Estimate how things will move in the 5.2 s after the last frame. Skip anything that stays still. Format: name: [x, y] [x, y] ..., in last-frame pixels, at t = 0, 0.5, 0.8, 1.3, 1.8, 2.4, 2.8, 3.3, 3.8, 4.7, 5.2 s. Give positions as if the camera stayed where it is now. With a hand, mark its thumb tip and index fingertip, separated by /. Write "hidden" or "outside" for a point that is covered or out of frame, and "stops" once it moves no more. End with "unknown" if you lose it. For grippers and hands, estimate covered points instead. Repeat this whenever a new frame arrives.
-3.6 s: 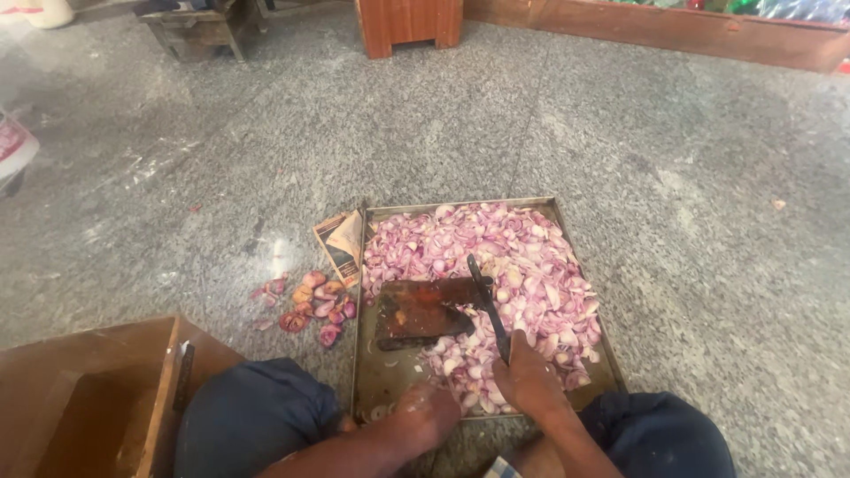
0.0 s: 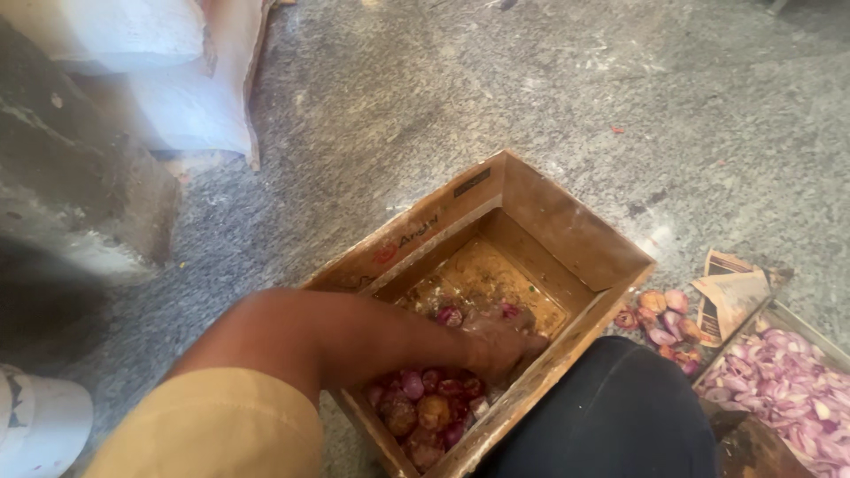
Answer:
peeled pale purple onion: hidden hidden hidden hidden hidden hidden [690, 469] [696, 472] outside outside outside
left hand: [502, 390]/[545, 350] [518, 380]/[547, 339] [503, 358]/[511, 338] [465, 344]/[470, 330] [479, 294]/[482, 282] outside outside outside/[703, 453] outside outside/[699, 477] outside

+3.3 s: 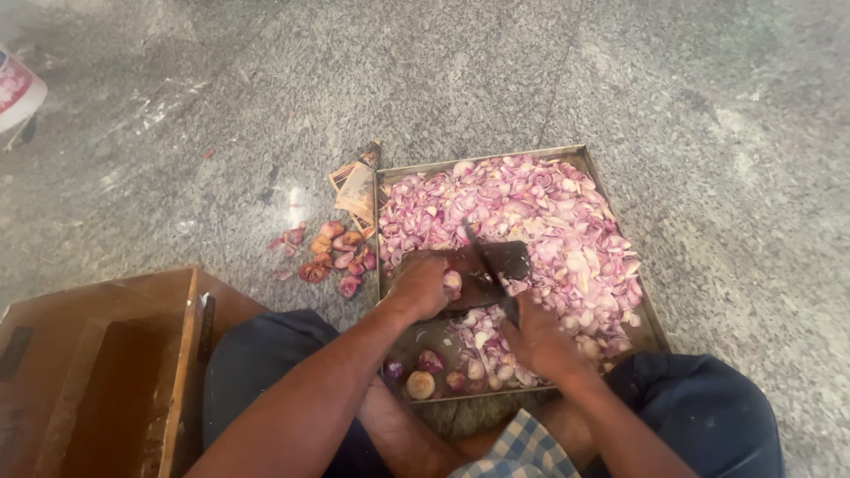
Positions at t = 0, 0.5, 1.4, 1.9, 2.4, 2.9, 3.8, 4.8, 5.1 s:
long dark knife: [495, 279] [475, 299] [466, 297] [469, 293] [472, 294] [469, 299] [472, 298] [477, 291] [482, 294]
peeled pale purple onion: [452, 281] [457, 282] [467, 284] [474, 279] [478, 280] [480, 281] [483, 284] [491, 270] [490, 270]
left hand: [457, 295]/[445, 267] [453, 287]/[456, 284] [457, 285]/[457, 282] [468, 289]/[472, 287] [469, 281]/[473, 281] [469, 275]/[470, 275] [469, 282]/[469, 282] [466, 278]/[472, 278] [457, 299]/[459, 289]
right hand: [504, 321]/[517, 304] [492, 342]/[500, 309] [480, 327]/[490, 301] [472, 344]/[492, 304] [494, 331]/[500, 312] [488, 330]/[501, 298] [482, 337]/[497, 312] [486, 330]/[499, 303] [494, 346]/[498, 319]

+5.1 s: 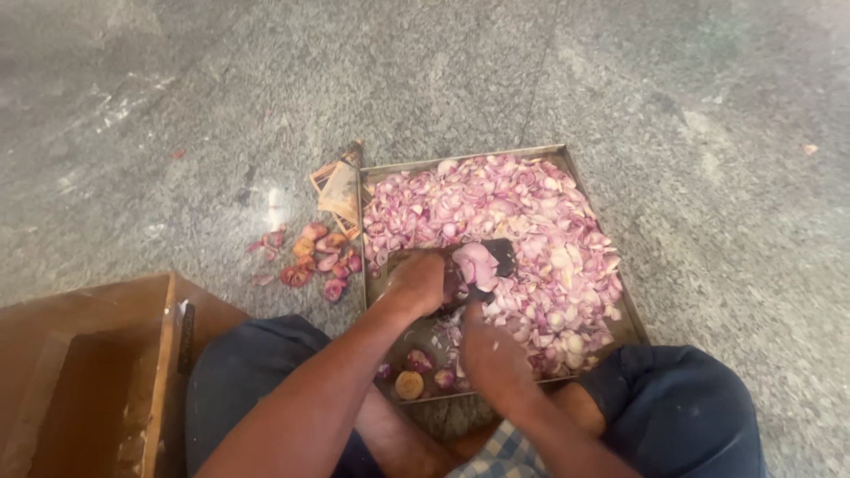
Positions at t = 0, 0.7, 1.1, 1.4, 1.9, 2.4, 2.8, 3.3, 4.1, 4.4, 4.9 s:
peeled red onion: [418, 360] [435, 313] [444, 287] [456, 292] [457, 287] [462, 277] [464, 287] [465, 281] [462, 280] [465, 279] [467, 273]
left hand: [442, 294]/[444, 284] [441, 360]/[435, 353] [440, 288]/[433, 282] [441, 282]/[443, 282] [449, 280]/[447, 278] [447, 284]/[447, 275] [447, 270]/[450, 268] [447, 269]/[449, 267] [452, 270]/[448, 271] stops
right hand: [479, 339]/[482, 313] [484, 339]/[499, 316] [473, 338]/[486, 306] [482, 336]/[484, 320] [470, 321]/[476, 304] [464, 332]/[475, 309] [486, 338]/[493, 301] [474, 330]/[486, 304] [466, 314]/[469, 293] [463, 313]/[468, 294] [477, 313]/[485, 290]

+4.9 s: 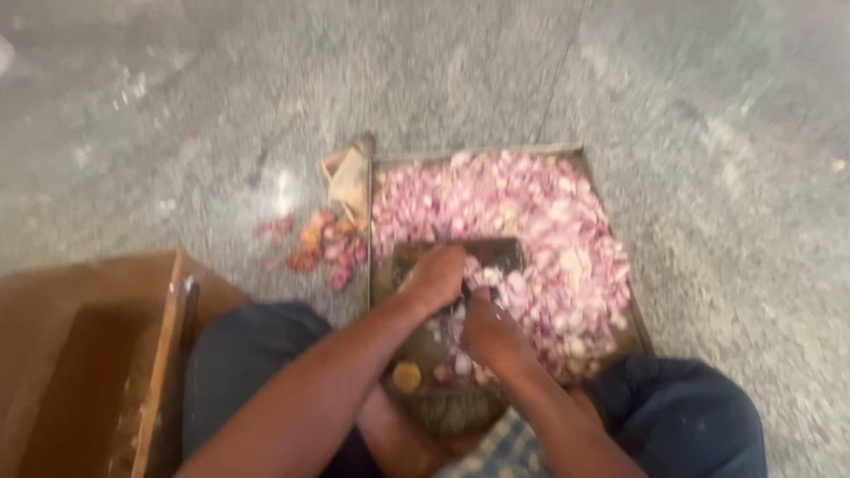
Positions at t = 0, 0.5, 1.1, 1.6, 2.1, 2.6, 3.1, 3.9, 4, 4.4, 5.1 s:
long dark knife: [464, 285] [528, 271] [479, 291] [468, 300] [463, 287] [454, 286] [470, 276] [461, 287] [461, 286] [465, 284] [525, 281]
yellowish onion: [405, 377] [426, 323] [451, 257] [447, 279] [452, 282] [455, 276] [465, 270] [470, 261] [471, 260] [473, 262] [529, 238]
left hand: [459, 270]/[458, 263] [424, 362]/[427, 355] [442, 278]/[449, 261] [437, 277]/[439, 268] [446, 273]/[444, 267] [443, 272]/[440, 270] [449, 273]/[446, 266] [447, 266]/[450, 263] [448, 267]/[451, 263] [453, 265]/[456, 261] [433, 352]/[436, 340]
right hand: [481, 312]/[490, 289] [531, 322]/[544, 299] [482, 336]/[499, 318] [482, 345]/[488, 317] [472, 315]/[479, 307] [466, 315]/[476, 288] [484, 324]/[492, 304] [475, 324]/[484, 305] [472, 322]/[484, 297] [467, 322]/[482, 301] [528, 328]/[545, 303]

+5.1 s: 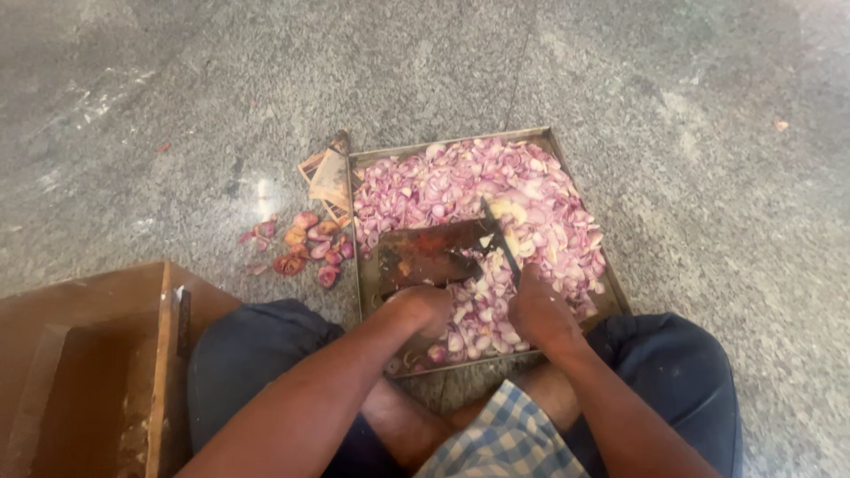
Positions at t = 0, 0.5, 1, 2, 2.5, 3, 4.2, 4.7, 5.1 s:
long dark knife: [509, 258] [474, 275] [457, 273] [444, 276] [443, 275] [455, 266] [451, 257] [497, 262] [462, 264]
small red onion: [437, 353] [449, 282] [435, 263] [443, 260] [449, 259] [461, 254] [462, 251] hidden hidden
small purple onion: [379, 348] [379, 348] [379, 348] hidden hidden hidden hidden hidden [424, 265]
left hand: [428, 334]/[430, 323] [443, 296]/[446, 288] [431, 261]/[427, 260] [444, 253]/[435, 255] [434, 253]/[436, 253] [442, 252]/[442, 246] [432, 262]/[430, 256] [394, 350]/[392, 346] [419, 270]/[415, 264]
right hand: [516, 302]/[529, 277] [479, 315]/[494, 299] [472, 320]/[482, 296] [461, 298]/[464, 280] [460, 306]/[470, 276] [475, 296]/[478, 284] [465, 307]/[473, 283] [503, 306]/[519, 276] [471, 310]/[483, 287]

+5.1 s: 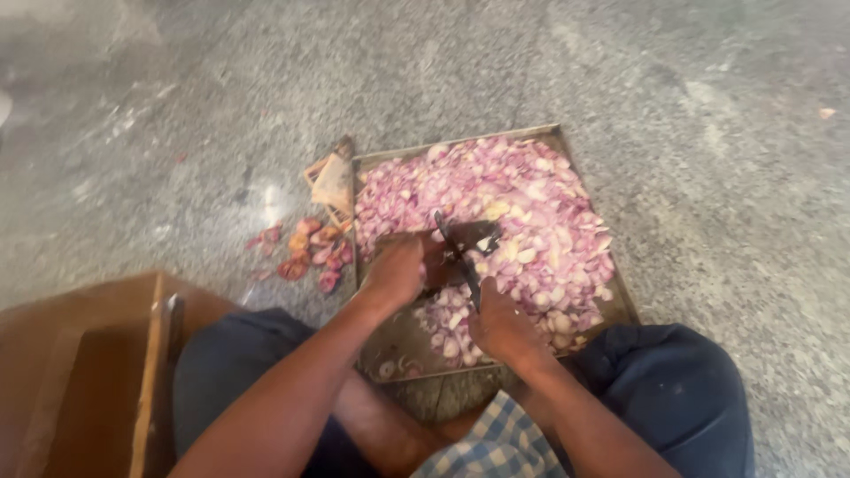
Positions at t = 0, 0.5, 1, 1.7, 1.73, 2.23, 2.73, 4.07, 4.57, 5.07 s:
long dark knife: [465, 270] [458, 277] [447, 278] [451, 267] [451, 267] [448, 279] [453, 299] hidden hidden [495, 255]
small purple onion: [422, 271] [442, 268] [446, 266] [458, 258] [459, 257] [456, 263] hidden hidden hidden hidden
left hand: [423, 275]/[419, 269] [433, 256]/[437, 257] [435, 252]/[439, 256] [438, 255]/[443, 251] [438, 257]/[443, 252] [440, 258]/[443, 252] [410, 224]/[412, 222] [191, 421]/[215, 365] [248, 412]/[247, 384] [114, 331]/[117, 311]
right hand: [473, 317]/[487, 293] [478, 319]/[480, 293] [464, 309]/[469, 292] [471, 312]/[475, 292] [469, 310]/[473, 291] [462, 308]/[469, 287] [492, 323]/[489, 306] unknown

